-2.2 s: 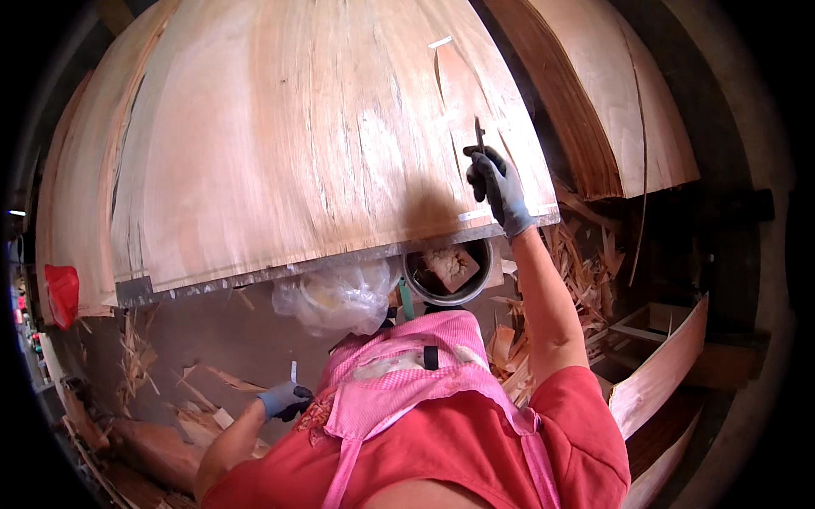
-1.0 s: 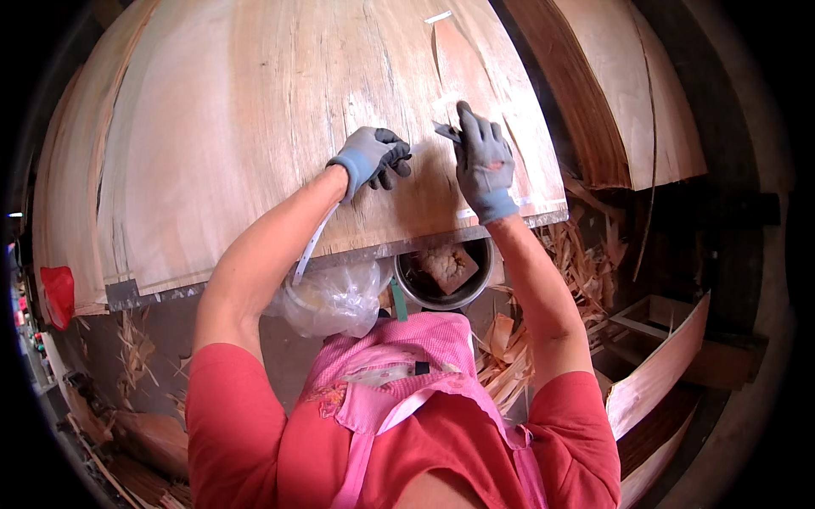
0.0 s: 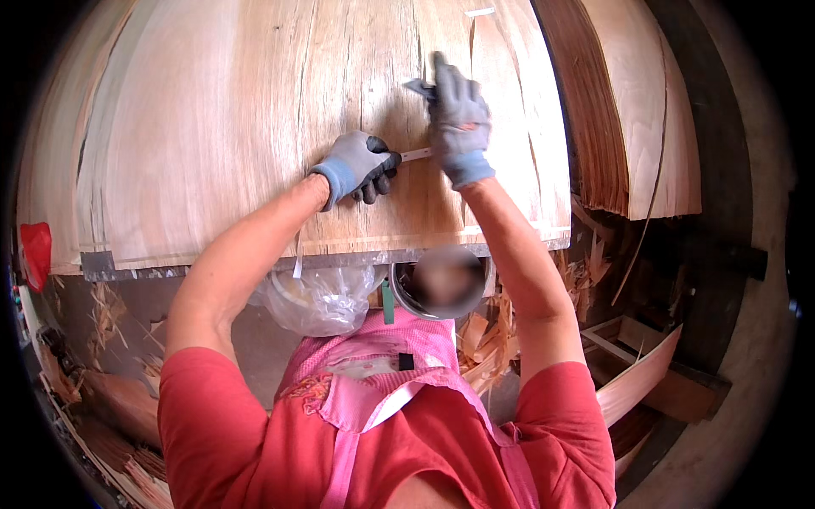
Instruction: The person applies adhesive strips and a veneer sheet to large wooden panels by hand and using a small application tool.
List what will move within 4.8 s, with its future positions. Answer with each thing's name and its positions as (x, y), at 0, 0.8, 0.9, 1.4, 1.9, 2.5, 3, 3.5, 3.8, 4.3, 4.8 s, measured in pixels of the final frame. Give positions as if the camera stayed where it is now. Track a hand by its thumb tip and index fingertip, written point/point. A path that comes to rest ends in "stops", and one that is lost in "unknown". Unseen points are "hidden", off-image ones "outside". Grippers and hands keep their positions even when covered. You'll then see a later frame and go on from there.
small dark utility knife: (420, 89) (553, 197) (521, 225) (351, 294) (371, 301) (353, 273) (435, 327) (550, 376) (563, 433) (562, 423) (567, 409)
white adhesive tape strip: (397, 159) (294, 311) (278, 339) (240, 326) (167, 290) hidden hidden hidden hidden hidden hidden
reddish veneer sheet with knot: (639, 378) (639, 378) (639, 378) (639, 378) (639, 378) (639, 378) (639, 378) (639, 378) (639, 378) (631, 422) (632, 418)
left hand: (398, 159)/(390, 174) (285, 323)/(290, 328) (269, 347)/(274, 355) (188, 265)/(212, 261) (119, 304)/(127, 293) (291, 407)/(280, 368) (281, 362)/(280, 333) (438, 340)/(446, 322) (495, 354)/(492, 344) (523, 359)/(514, 354) (531, 324)/(529, 316)
right hand: (434, 98)/(436, 56) (545, 192)/(555, 163) (516, 220)/(522, 190) (347, 307)/(334, 264) (368, 310)/(363, 281) (360, 287)/(353, 259) (428, 337)/(424, 313) (544, 378)/(551, 374) (559, 426)/(566, 430) (559, 419)/(563, 424) (562, 407)/(568, 415)

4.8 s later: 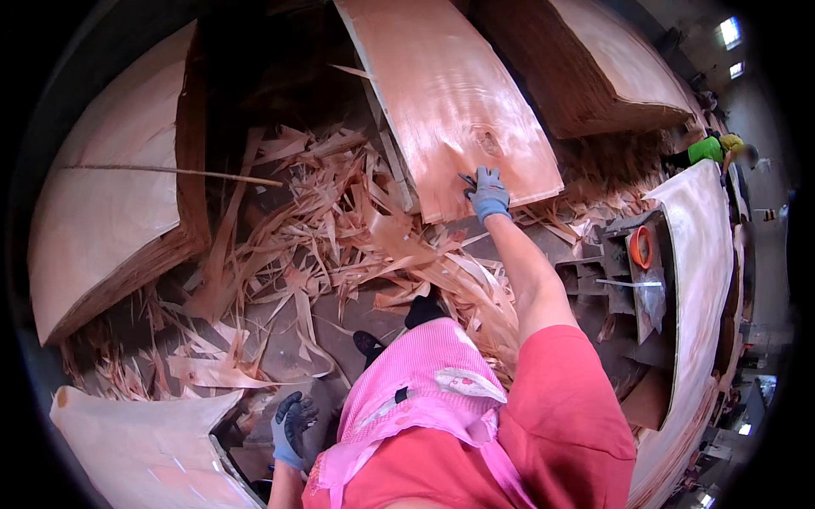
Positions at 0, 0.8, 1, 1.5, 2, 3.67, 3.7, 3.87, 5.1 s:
small dark utility knife: (469, 181) (387, 195) (299, 219) (252, 268) (217, 203) hidden hidden hidden hidden
reddish veneer sheet with knot: (446, 102) (387, 123) (332, 131) (261, 154) (173, 278) (82, 316) (79, 317) (72, 315) (69, 362)
left hand: (301, 409)/(301, 395) (375, 302)/(353, 274) (363, 292)/(338, 269) (272, 288)/(263, 271) (255, 364)/(240, 352) (221, 445)/(210, 459) (221, 445)/(211, 458) (213, 446)/(202, 460) (75, 381)/(80, 386)
right hand: (466, 193)/(480, 175) (360, 213)/(361, 183) (276, 245)/(276, 202) (227, 298)/(222, 255) (208, 232)/(204, 203) unknown

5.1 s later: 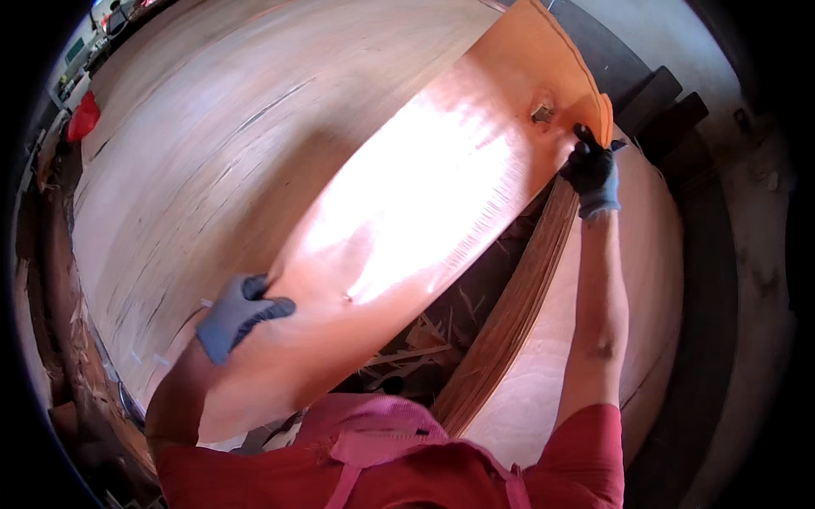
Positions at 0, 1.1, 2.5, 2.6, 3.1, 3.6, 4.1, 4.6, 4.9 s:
small dark utility knife: (614, 146) (430, 239) (383, 176) (372, 163) (319, 145) (303, 144) (306, 143) (296, 147) (295, 146)
reddish veneer sheet with knot: (414, 223) (311, 258) (279, 345) (261, 325) (242, 295) (234, 298) (232, 302) (234, 312) (238, 302)
left hand: (285, 310)/(287, 292) (192, 348)/(183, 341) (205, 391)/(199, 386) (190, 357)/(185, 353) (161, 331)/(135, 337) (173, 355)/(156, 370) (204, 428)/(192, 418) (197, 432)/(187, 425) (171, 355)/(149, 359)
right hand: (594, 132)/(576, 127) (425, 244)/(411, 229) (373, 174)/(360, 169) (360, 163)/(349, 160) (314, 153)/(309, 152) (302, 151)/(295, 152) (303, 151)/(296, 149) (293, 153)/(291, 154) (290, 153)/(290, 154)

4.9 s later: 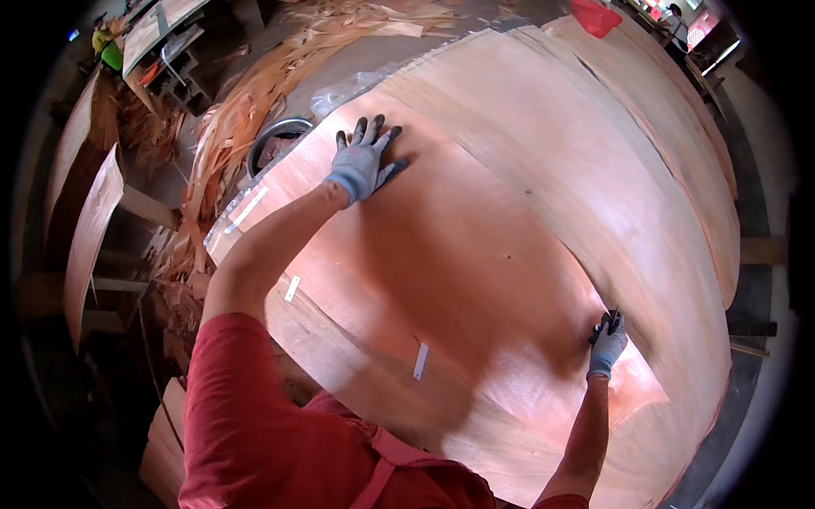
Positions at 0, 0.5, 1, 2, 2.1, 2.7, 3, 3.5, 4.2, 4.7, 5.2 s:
small dark utility knife: (613, 321) (607, 340) (587, 379) (579, 326) (580, 329) (585, 336) (588, 337) (593, 315) (600, 293) (594, 293) (554, 268)
reddish veneer sheet with knot: (465, 265) (455, 268) (447, 317) (462, 296) (468, 300) (454, 275) (460, 279) (463, 282) (457, 280) (454, 276) (462, 299)
left hand: (400, 162)/(393, 126) (418, 142)/(405, 112) (378, 129)/(371, 99) unknown
right hand: (606, 316)/(605, 314) (603, 337)/(605, 327) (579, 370)/(597, 355) (581, 332)/(589, 324) (582, 334)/(590, 325) (587, 335)/(596, 326) (589, 338)/(596, 326) (592, 316)/(606, 301) (595, 290)/(600, 290) (589, 288)/(595, 286) (546, 267)/(551, 259)

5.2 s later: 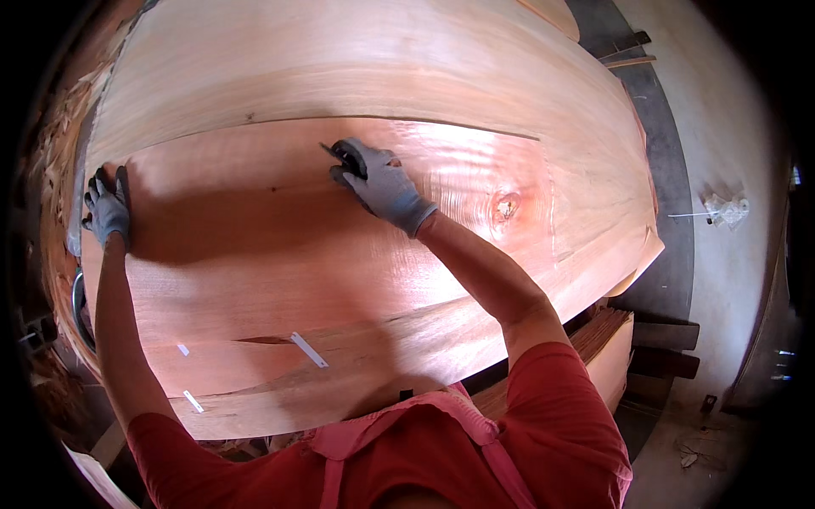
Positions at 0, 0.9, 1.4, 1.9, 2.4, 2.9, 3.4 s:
small dark utility knife: (344, 158) (113, 155) (102, 160) (101, 162) (140, 143) (187, 132) (261, 122)
reddish veneer sheet with knot: (325, 229) (291, 228) stops
left hand: (121, 174)/(95, 171) (141, 167)/(105, 173) unknown
right hand: (333, 167)/(335, 152) (122, 153)/(115, 144) (111, 152)/(102, 153) (113, 150)/(101, 156) (148, 139)/(134, 142) (205, 127)/(179, 130) (286, 122)/(260, 119)

